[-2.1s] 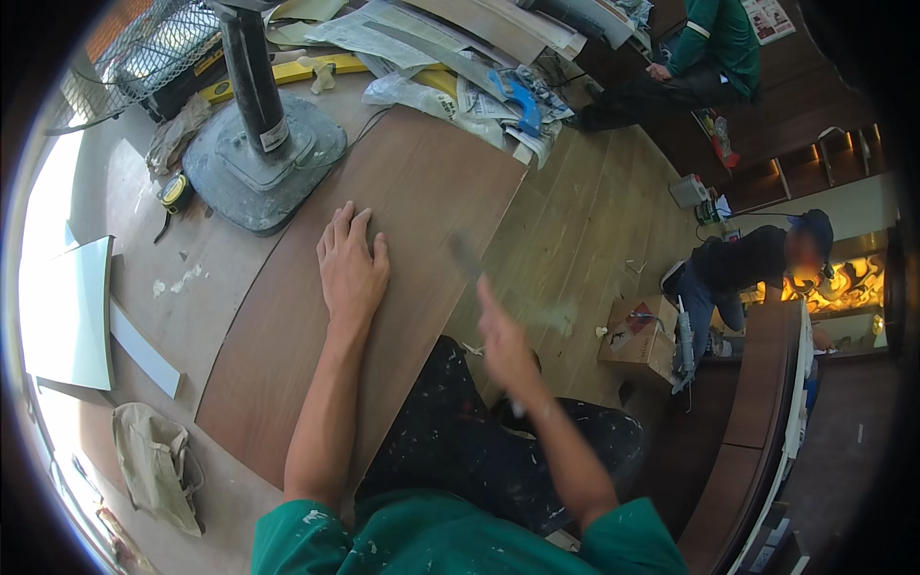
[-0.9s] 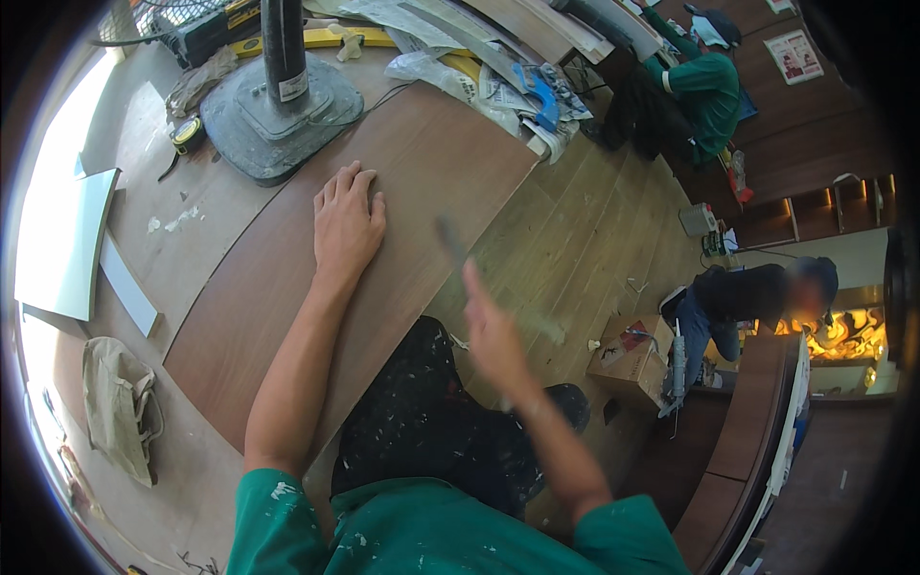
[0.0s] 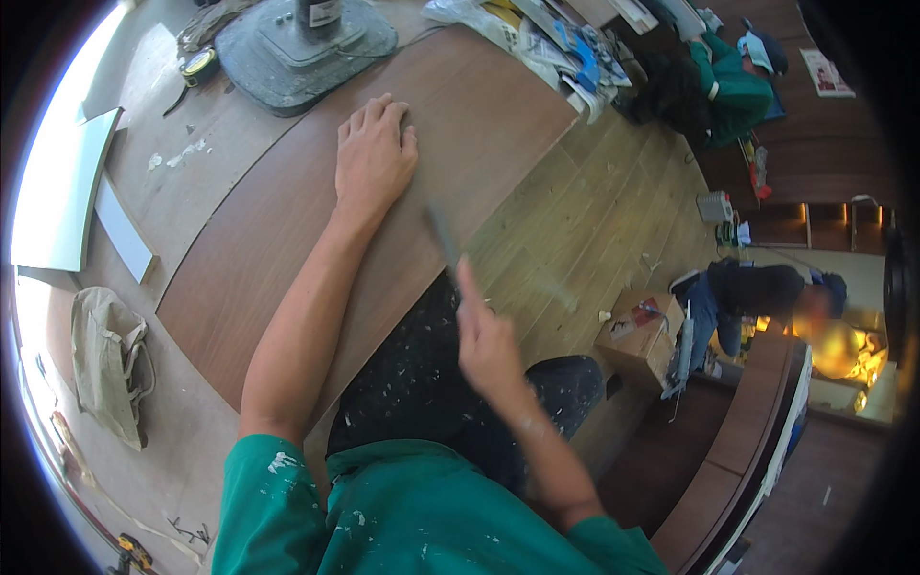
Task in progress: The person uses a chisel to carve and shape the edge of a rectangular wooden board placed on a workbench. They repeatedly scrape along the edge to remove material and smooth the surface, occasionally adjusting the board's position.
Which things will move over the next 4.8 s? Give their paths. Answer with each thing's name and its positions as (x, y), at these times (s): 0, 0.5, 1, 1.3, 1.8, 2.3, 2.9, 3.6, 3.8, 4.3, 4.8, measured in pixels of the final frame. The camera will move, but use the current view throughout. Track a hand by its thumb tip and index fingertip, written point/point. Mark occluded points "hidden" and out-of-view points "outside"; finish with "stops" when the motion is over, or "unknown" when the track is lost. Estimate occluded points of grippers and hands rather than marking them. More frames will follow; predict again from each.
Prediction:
metal file with pale handle: (469, 287) (499, 255) (515, 235) (540, 212) (553, 186) (507, 241) (547, 203) (477, 273) (553, 191) (482, 267) (411, 372)
left hand: (409, 130)/(402, 108) (409, 127)/(400, 105) (401, 129)/(397, 109) (405, 131)/(402, 108) (402, 131)/(399, 108) (399, 131)/(396, 109) (401, 129)/(400, 107) (396, 132)/(394, 108) (408, 130)/(406, 105) (401, 127)/(400, 104) (386, 103)/(384, 90)
right hand: (464, 307)/(470, 257) (485, 291)/(490, 244) (504, 243)/(516, 195) (530, 212)/(544, 172) (540, 196)/(550, 156) (498, 248)/(505, 200) (538, 204)/(546, 161) (482, 266)/(489, 217) (542, 197)/(553, 157) (473, 282)/(483, 228) (415, 400)/(405, 349)

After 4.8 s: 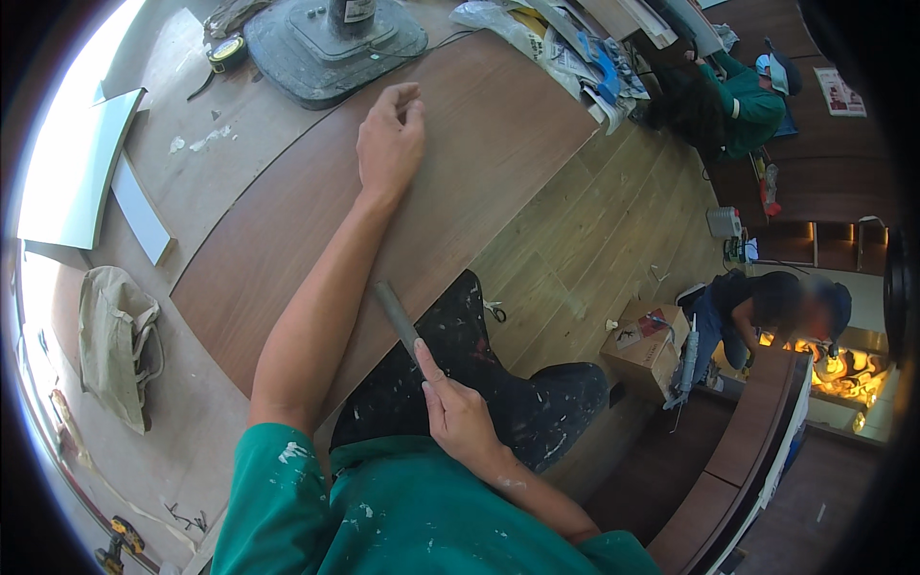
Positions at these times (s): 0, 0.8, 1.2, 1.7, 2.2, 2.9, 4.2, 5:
metal file with pale handle: (427, 368) (433, 358) (499, 278) (552, 226) (581, 330) (576, 315) (658, 239) (582, 181)
brown wooden board: (374, 206) (378, 211) (379, 199) (391, 204) (386, 186) (407, 179) (411, 157) (436, 156)
left hand: (416, 102)/(413, 89) (376, 75)/(397, 73) (382, 75)/(398, 71) (387, 79)/(400, 75) (407, 360)/(389, 297) (537, 222)/(547, 171) (576, 142)/(571, 102) (566, 148)/(562, 93)
right hand: (428, 396)/(422, 345) (433, 375)/(430, 327) (492, 290)/(500, 240) (544, 226)/(555, 189) (585, 321)/(584, 311) (586, 301)/(581, 288) (650, 229)/(644, 236) (575, 169)/(578, 192)

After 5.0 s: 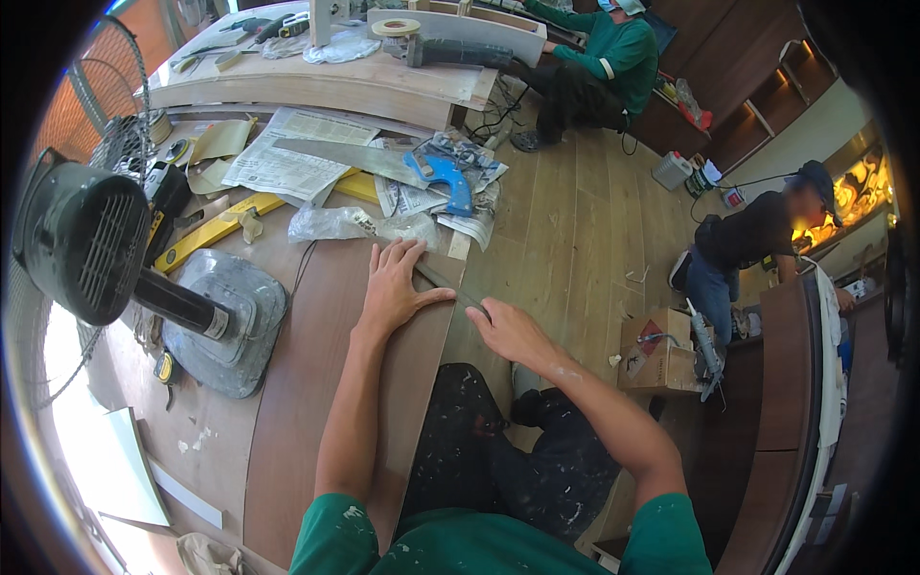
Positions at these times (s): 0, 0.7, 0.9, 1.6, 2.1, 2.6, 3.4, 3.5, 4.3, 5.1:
metal file with pale handle: (484, 312) (496, 302) (496, 311) (493, 271) (489, 281) (484, 265) (495, 300) (495, 299) (486, 294) (482, 290)
brown wooden board: (352, 381) (359, 368) (360, 372) (357, 376) (360, 371) (361, 346) (367, 313) stops
left hand: (451, 296)/(420, 240) (455, 296)/(431, 255) (453, 300)/(432, 254) (452, 243)/(422, 221) (466, 244)/(432, 239) (449, 238)/(419, 242) (466, 260)/(435, 245) (467, 260)/(436, 244) (456, 250)/(426, 236) (452, 248)/(425, 234)
right hand: (470, 310)/(489, 320) (471, 299)/(497, 310) (474, 308)/(500, 318) (480, 269)/(491, 283) (482, 272)/(484, 292) (485, 263)/(499, 282) (499, 309)/(503, 322) (499, 309)/(503, 322) (490, 305)/(496, 319) (487, 297)/(496, 315)

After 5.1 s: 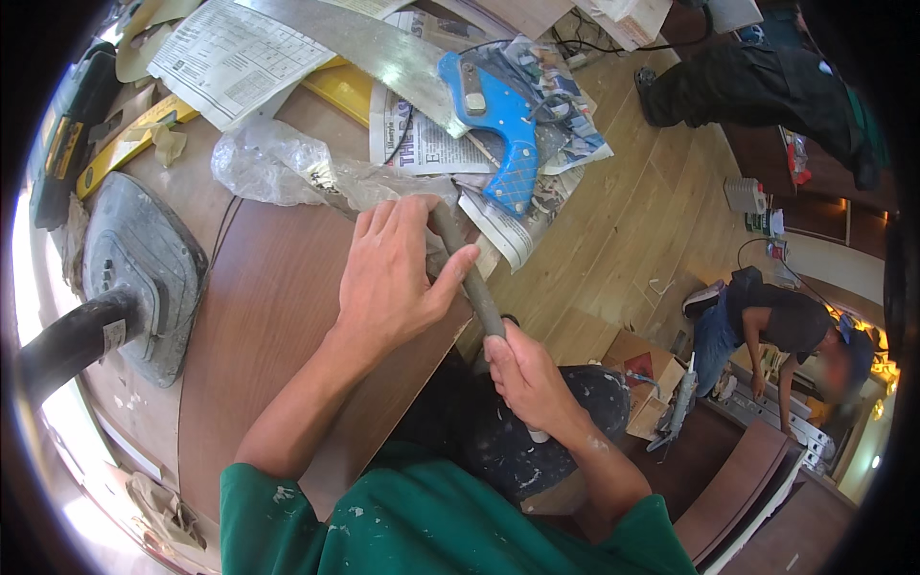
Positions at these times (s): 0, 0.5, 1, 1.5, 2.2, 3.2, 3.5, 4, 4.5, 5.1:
metal file with pale handle: (490, 319) (495, 340) (488, 326) (485, 335) (481, 339) (446, 339) (493, 344) (466, 345) (462, 366) (451, 382)
brown wooden board: (309, 345) (306, 344) (307, 353) (306, 352) (302, 351) (297, 357) (296, 361) (290, 375) stops
left hand: (471, 258)/(435, 214) (477, 272)/(444, 227) (477, 256)/(438, 218) (476, 257)/(436, 228) (473, 265)/(442, 231) (454, 257)/(423, 220) (469, 272)/(436, 234) (427, 250)/(412, 223) (403, 205)/(402, 193) (410, 210)/(405, 194)
right hand: (492, 341)/(494, 360) (489, 359)/(491, 374) (490, 342)/(489, 365) (479, 349)/(479, 371) (477, 359)/(477, 380) (447, 355)/(448, 374) (490, 363)/(492, 387) (466, 361)/(469, 384) (464, 367)/(473, 380) (454, 381)/(464, 393)

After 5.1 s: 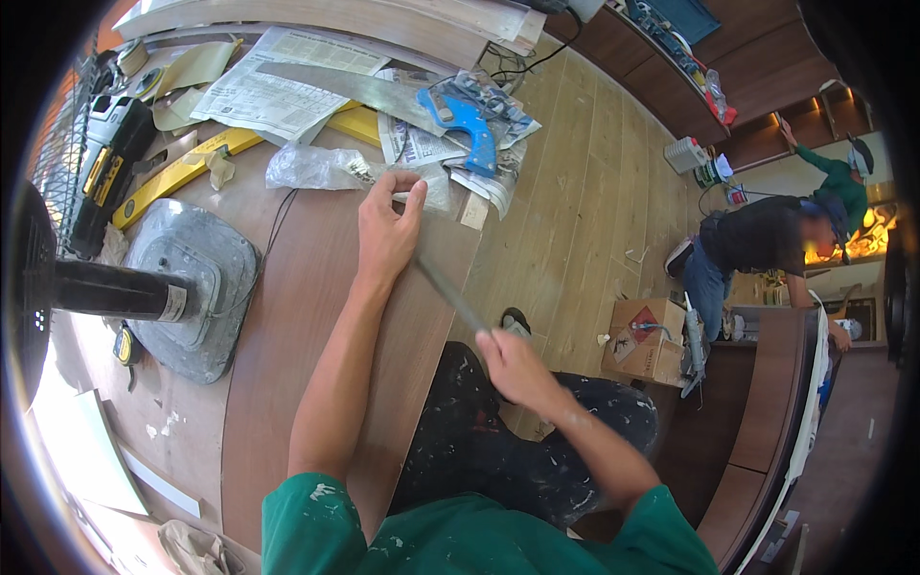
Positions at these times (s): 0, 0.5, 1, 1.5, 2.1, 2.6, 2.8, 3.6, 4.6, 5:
metal file with pale handle: (480, 331) (496, 281) (501, 272) (513, 265) (511, 257) (505, 258) (506, 256) (513, 248) (513, 241) (514, 239)
left hand: (420, 183)/(413, 180) (423, 183)/(418, 181) (455, 237)/(434, 191) (467, 248)/(439, 217) (468, 243)/(440, 218) (463, 245)/(442, 220) (459, 244)/(441, 218) (468, 249)/(441, 233) (469, 248)/(440, 235) (462, 242)/(437, 232)
right hand: (482, 323)/(494, 343) (487, 304)/(494, 327) (491, 270)/(508, 289) (495, 263)/(523, 284) (497, 259)/(525, 278) (488, 262)/(511, 265) (482, 252)/(502, 256) (479, 253)/(513, 257) (480, 251)/(513, 253) (476, 245)/(508, 247)

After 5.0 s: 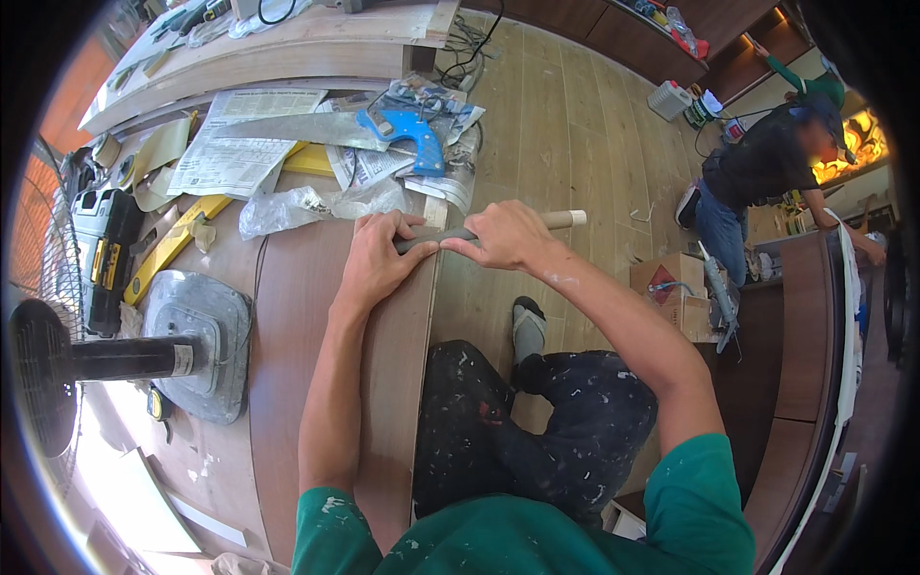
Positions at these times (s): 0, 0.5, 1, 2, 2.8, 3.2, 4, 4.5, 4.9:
metal file with pale handle: (486, 231) (486, 227) (484, 228) (596, 228) (587, 252) (530, 277) (468, 263) (475, 295) (476, 263)
left hand: (432, 248)/(404, 244) (433, 249)/(405, 245) (432, 247)/(405, 243) (434, 239)/(418, 222) (415, 195)/(398, 206) (379, 209)/(373, 205) (356, 206)/(354, 204) stops
right hand: (447, 248)/(485, 241) (448, 248)/(486, 237) (447, 248)/(485, 237) (588, 224)/(593, 253) (579, 254)/(569, 256) (529, 292)/(517, 241) (468, 282)/(459, 238) (469, 291)/(460, 248) (475, 281)/(466, 240)

